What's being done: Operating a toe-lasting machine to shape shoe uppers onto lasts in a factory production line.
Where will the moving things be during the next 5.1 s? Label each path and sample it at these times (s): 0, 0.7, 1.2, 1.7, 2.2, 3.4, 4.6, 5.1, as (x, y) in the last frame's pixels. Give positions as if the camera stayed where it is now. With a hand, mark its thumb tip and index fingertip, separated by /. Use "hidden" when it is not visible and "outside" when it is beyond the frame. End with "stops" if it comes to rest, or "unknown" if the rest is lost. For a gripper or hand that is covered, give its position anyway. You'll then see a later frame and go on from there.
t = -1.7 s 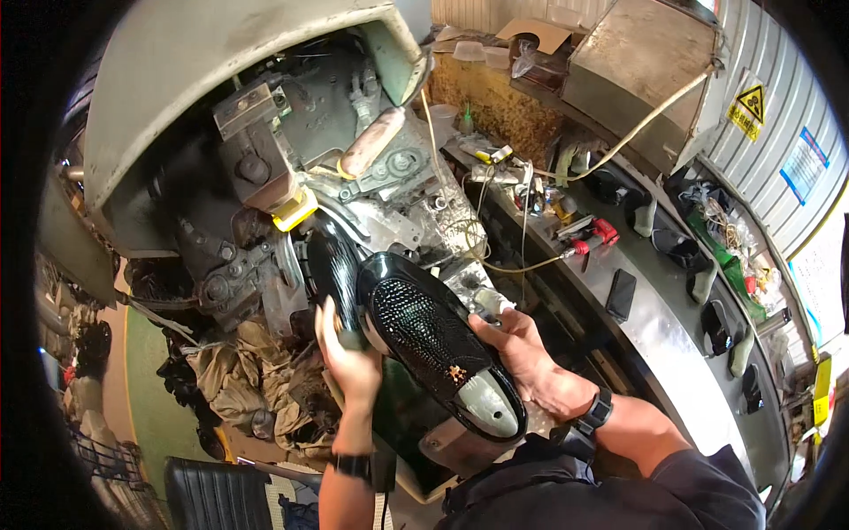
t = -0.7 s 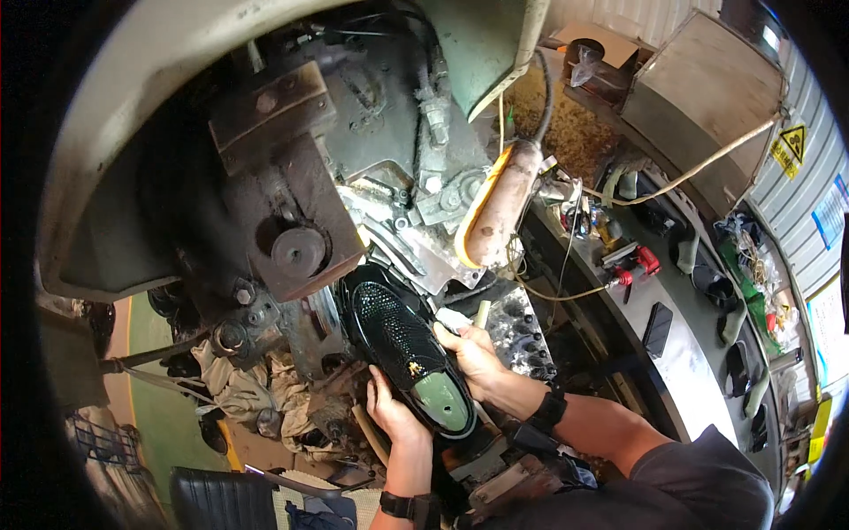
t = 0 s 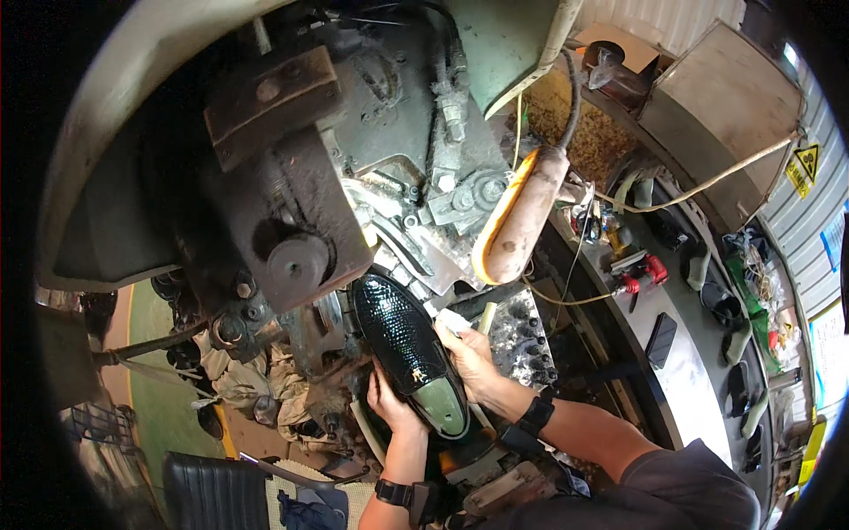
black patterned loafer on a green last: hidden hidden (395, 511) (513, 470) (657, 418) outside stops
black patterned shoe upper: (753, 450) (753, 450) (753, 450) (753, 450) (753, 450) (774, 430) (733, 468) (719, 454)
pale green shoe last: (753, 416) (753, 416) (753, 416) (753, 416) (753, 416) (753, 416) (694, 441) (685, 428)
left hand: (374, 362)/(387, 350) (425, 446)/(420, 442) (374, 510)/(351, 503) (435, 464)/(433, 443) (631, 412)/(625, 383) (629, 422)/(629, 407) (699, 444)/(698, 423) (702, 427)/(702, 402)
right hand: (439, 325)/(427, 318) (543, 333)/(548, 329) (548, 348)/(541, 344) outside/(572, 486) (692, 441)/(687, 432) (765, 439)/(764, 443) (727, 495)/(726, 490) (714, 489)/(710, 480)

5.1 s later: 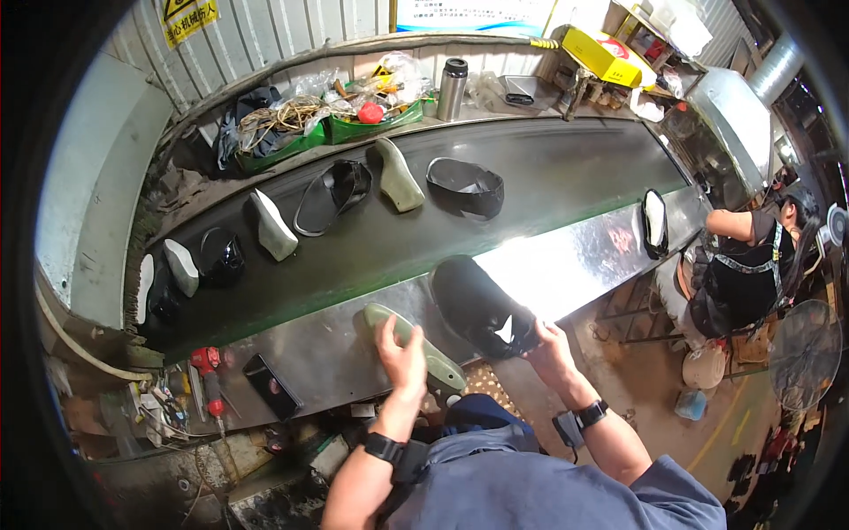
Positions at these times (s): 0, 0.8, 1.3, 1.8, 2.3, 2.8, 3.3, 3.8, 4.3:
black patterned shoe upper: (480, 307) (410, 338) (399, 345) (320, 527) hidden hidden hidden hidden outside
pale green shoe last: (414, 350) (446, 380) (444, 386) (425, 461) outside outside outside outside outside
left hand: (421, 329)/(384, 315) (378, 309)/(369, 314) (372, 322)/(358, 327) (278, 454)/(272, 461) unknown
right hand: (538, 325)/(523, 316) (443, 399)/(447, 350) (445, 402)/(436, 356) (347, 455)/(336, 425) outside outside outside outside outside

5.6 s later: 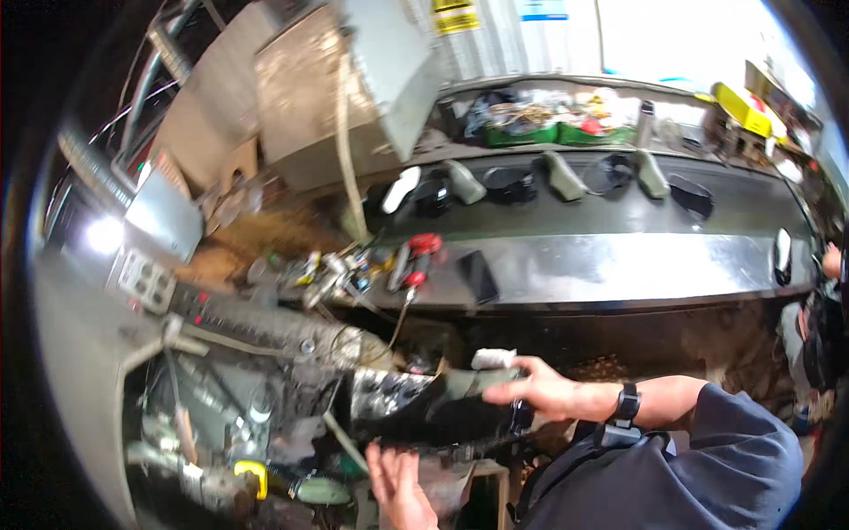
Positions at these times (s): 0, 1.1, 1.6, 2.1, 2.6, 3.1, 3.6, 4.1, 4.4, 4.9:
black patterned loafer on a green last: (444, 411) (768, 241) stops
black patterned shoe upper: (690, 196) (702, 209) (710, 190) (693, 232) (653, 268) (605, 274) (595, 285) (593, 288) (582, 285) (514, 344)
pale green shoe last: (651, 174) (651, 174) (668, 165) (646, 217) (596, 277) (628, 292) (618, 310) (616, 321) (610, 318) (568, 369)
left hand: (400, 460)/(380, 446) (527, 340)/(518, 332) (543, 332)/(535, 319) (603, 283)/(599, 273) (606, 291)/(590, 278) (574, 242)/(584, 250) (561, 253)/(555, 259) (579, 260)/(562, 263) (557, 257)/(547, 265) (460, 301)/(451, 316)
right hand: (489, 394)/(491, 377) (721, 206)/(718, 214) (672, 204)/(677, 189) (668, 270)/(675, 245) (689, 281)/(681, 279) (645, 312)/(643, 301) (612, 321)/(625, 279) (616, 327)/(616, 291) (613, 318)/(610, 277) (530, 316)/(519, 304)

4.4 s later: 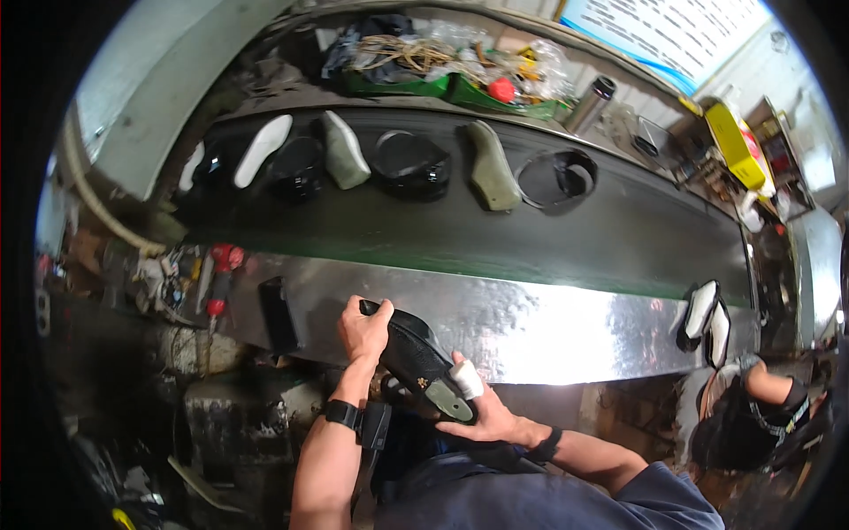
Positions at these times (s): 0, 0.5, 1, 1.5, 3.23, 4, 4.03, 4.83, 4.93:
pale green shoe last: (177, 523) (177, 523) (175, 514) hidden hidden hidden hidden outside outside
black patterned shoe upper: (414, 355) (249, 519) outside outside outside outside stops
pale green shoe last: (448, 397) (340, 517) outside outside outside stops
left hand: (387, 302)/(373, 307) (223, 414)/(223, 419) (166, 514)/outside outside outside/(204, 526) outside/(286, 529) outside/(287, 527) outside outside
right hand: (443, 419)/(451, 364) (306, 443)/(300, 412) (205, 522)/(205, 513) (177, 521)/(178, 512) (172, 493)/(174, 488) (180, 436)/(185, 427) (180, 438)/(185, 430) outside outside

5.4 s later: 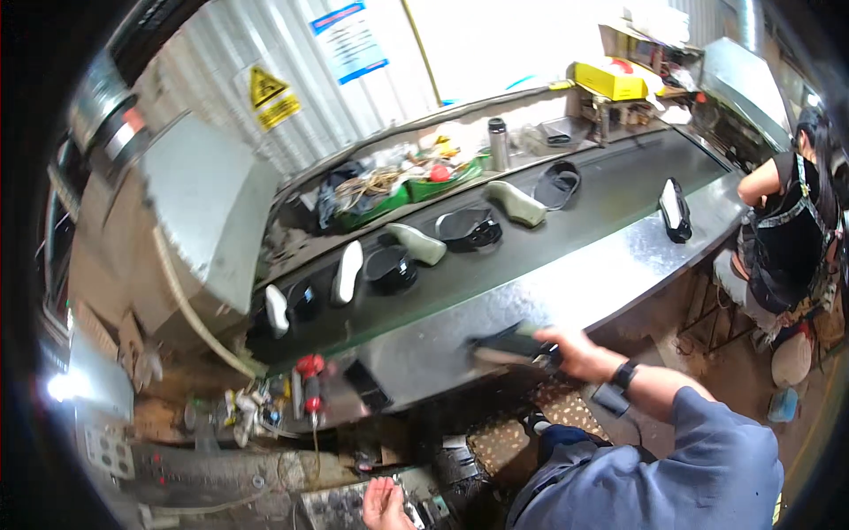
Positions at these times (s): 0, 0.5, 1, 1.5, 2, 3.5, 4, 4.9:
black patterned shoe upper: (515, 350) (662, 225) stops
pale green shoe last: (511, 347) (663, 223) stops
black patterned shoe upper: (557, 185) (557, 185) (561, 171) (572, 230) (536, 297) (493, 354) (493, 356) (378, 518)
pale green shoe last: (516, 204) (516, 204) (516, 204) (536, 237) (508, 327) (524, 375) (527, 378) (436, 516)
left hand: (399, 489)/(380, 479) (434, 414)/(423, 407) (432, 441)/(422, 439) (456, 414)/(448, 406) (500, 322)/(517, 326) (451, 321)/(449, 329) (470, 326)/(456, 336) (296, 520)/(300, 525)
right hand: (539, 336)/(534, 337) (630, 225)/(636, 215) (564, 183)/(572, 183) (552, 270)/(554, 245) (554, 323)/(571, 306) (519, 383)/(519, 338) (529, 388)/(515, 350) (360, 499)/(347, 488)

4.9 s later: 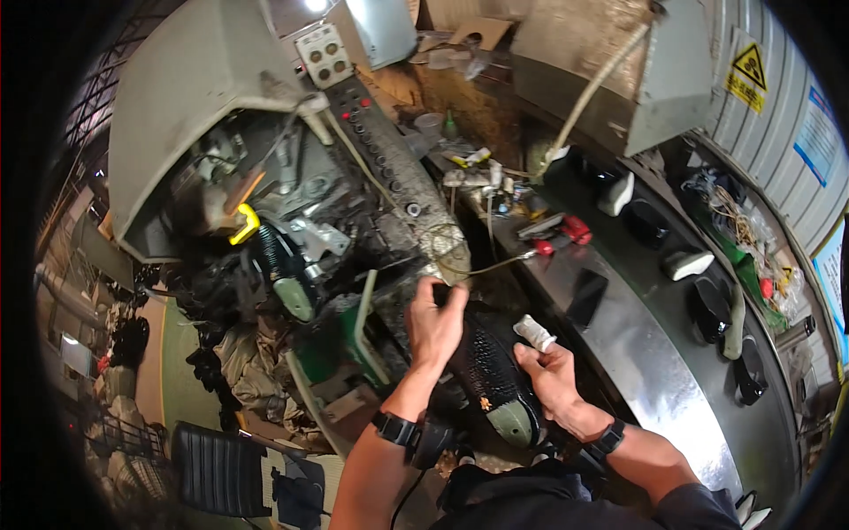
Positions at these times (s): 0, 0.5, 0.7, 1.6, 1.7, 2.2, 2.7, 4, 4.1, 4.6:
black patterned shoe upper: (276, 257) (272, 258) (284, 286) hidden hidden hidden hidden (517, 378) (606, 397) (764, 456)
pale green shoe last: (295, 298) (287, 292) (297, 335) hidden hidden hidden hidden (574, 392) (642, 413) (768, 448)
black patterned shoe upper: (488, 364) (358, 318) (355, 310) (320, 295) (323, 296) (330, 306) (341, 318) hidden hidden hidden
pale green shoe last: (511, 421) (398, 381) (394, 371) (343, 332) (348, 337) (358, 354) (355, 348) hidden hidden hidden
left hand: (460, 284)/(448, 287) (309, 286)/(274, 269) (325, 340)/(294, 311) (287, 304)/(308, 294) (291, 307)/(311, 296) (299, 318)/(313, 315) (330, 381)/(330, 376) (428, 341)/(430, 321) (486, 356)/(489, 338) (581, 369)/(580, 358)
right hand: (517, 347)/(519, 327) (376, 308)/(387, 311) (364, 300)/(379, 299) (326, 276)/(333, 272) (331, 278)/(336, 275) (345, 283)/(342, 283) (410, 280)/(409, 285) (568, 402)/(545, 391) (629, 431)/(622, 417) (752, 438)/(748, 456)

